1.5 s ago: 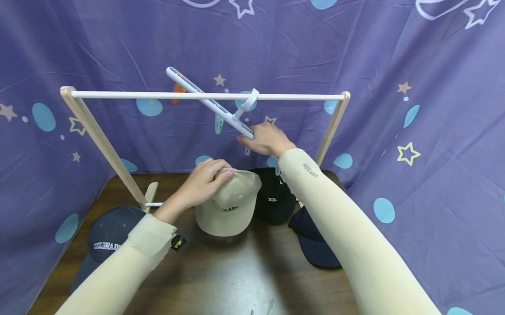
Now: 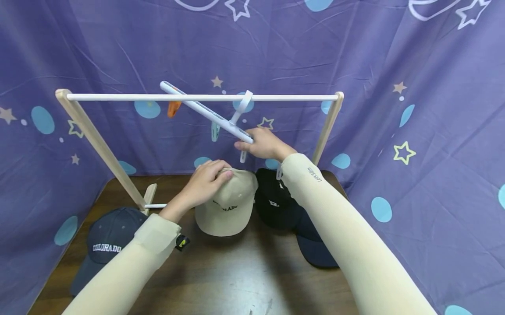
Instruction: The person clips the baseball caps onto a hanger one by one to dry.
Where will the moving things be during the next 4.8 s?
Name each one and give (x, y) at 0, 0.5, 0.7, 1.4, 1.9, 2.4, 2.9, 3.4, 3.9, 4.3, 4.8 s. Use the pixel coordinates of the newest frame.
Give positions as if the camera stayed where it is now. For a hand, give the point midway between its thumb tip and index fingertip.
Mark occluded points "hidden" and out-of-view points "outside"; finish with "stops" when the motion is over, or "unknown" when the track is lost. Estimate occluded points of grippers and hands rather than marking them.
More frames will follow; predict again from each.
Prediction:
beige baseball cap: (226, 202) (224, 199) (225, 196) (226, 195) (228, 193) stops
left hand: (227, 172) (228, 169) (228, 167) (229, 165) stops

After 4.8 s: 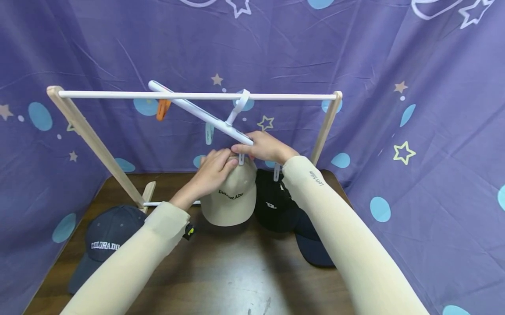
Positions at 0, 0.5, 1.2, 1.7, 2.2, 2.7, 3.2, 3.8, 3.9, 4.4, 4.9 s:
beige baseball cap: (231, 192) (232, 191) (232, 192) (230, 185) (228, 181) (227, 176) stops
left hand: (231, 161) (231, 162) (230, 162) (227, 160) (213, 158) (193, 163) (165, 172) (139, 182) (136, 185) (125, 194) (111, 199)
right hand: (232, 151) (232, 151) (237, 152) (242, 151) (242, 137) (234, 161) (227, 179) (221, 194) (219, 196) (214, 203) (206, 211)

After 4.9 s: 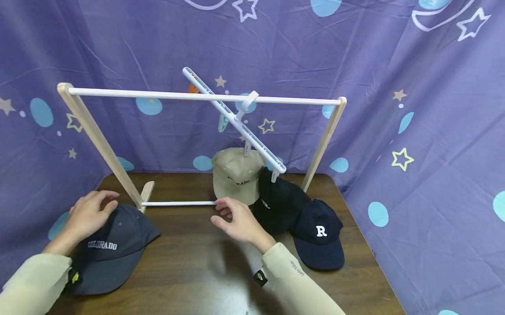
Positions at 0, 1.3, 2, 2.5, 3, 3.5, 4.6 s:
dark gray Colorado baseball cap: (114, 248) (114, 247) (111, 250) (111, 252) (114, 253) (118, 252) (132, 244)
left hand: (112, 198) (106, 203) (104, 205) (107, 205) (112, 207) (118, 205) (135, 202)
right hand: (207, 211) (198, 223) (195, 226) (195, 225) (193, 225) (192, 225) (187, 225)

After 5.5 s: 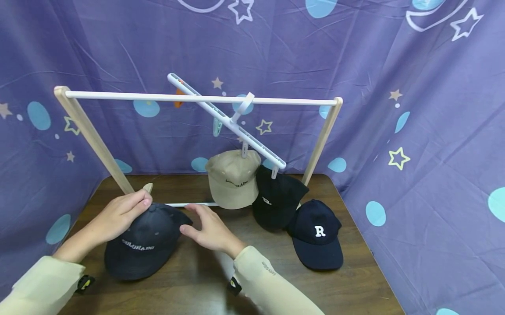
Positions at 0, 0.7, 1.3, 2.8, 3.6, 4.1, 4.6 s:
dark gray Colorado baseball cap: (145, 242) (151, 242) (155, 243) (177, 238) (180, 231) (181, 224) (183, 217)
left hand: (144, 204) (152, 207) (155, 208) (161, 208) (160, 203) (162, 196) (163, 189)
right hand: (178, 216) (173, 217) (175, 220) (188, 211) (194, 207) (195, 199) (196, 193)

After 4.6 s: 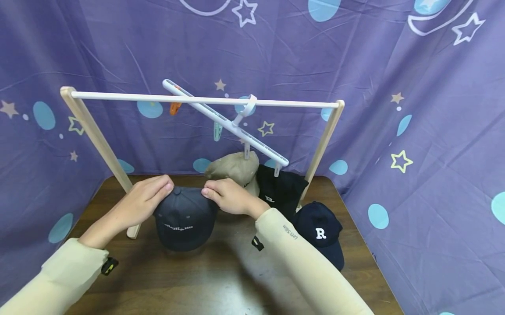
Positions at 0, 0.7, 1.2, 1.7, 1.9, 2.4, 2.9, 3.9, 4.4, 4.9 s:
dark gray Colorado baseball cap: (185, 218) (188, 207) (190, 198) (191, 190) (190, 189) (192, 186) (180, 190) (181, 189) (183, 190) (186, 191)
left hand: (166, 190) (170, 175) (173, 164) (174, 154) (174, 152) (175, 151) (172, 153) (171, 153) (174, 154) (177, 154)
right hand: (199, 194) (201, 184) (201, 177) (202, 170) (201, 168) (201, 162) (202, 131) (204, 115) (209, 113) (208, 118)

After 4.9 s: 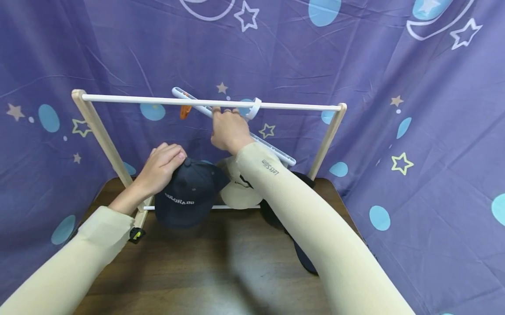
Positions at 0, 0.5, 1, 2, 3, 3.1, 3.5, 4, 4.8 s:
dark gray Colorado baseball cap: (189, 193) (192, 194) (196, 196) (208, 198) (209, 193) (209, 193) (210, 192) (213, 191) (215, 191)
pale blue clip hanger: (239, 129) (242, 133) (245, 136) (247, 139) stops
left hand: (180, 157) (182, 158) (187, 160) (204, 163) (210, 156) stops
right hand: (210, 121) (212, 123) (213, 129) (213, 139) stops

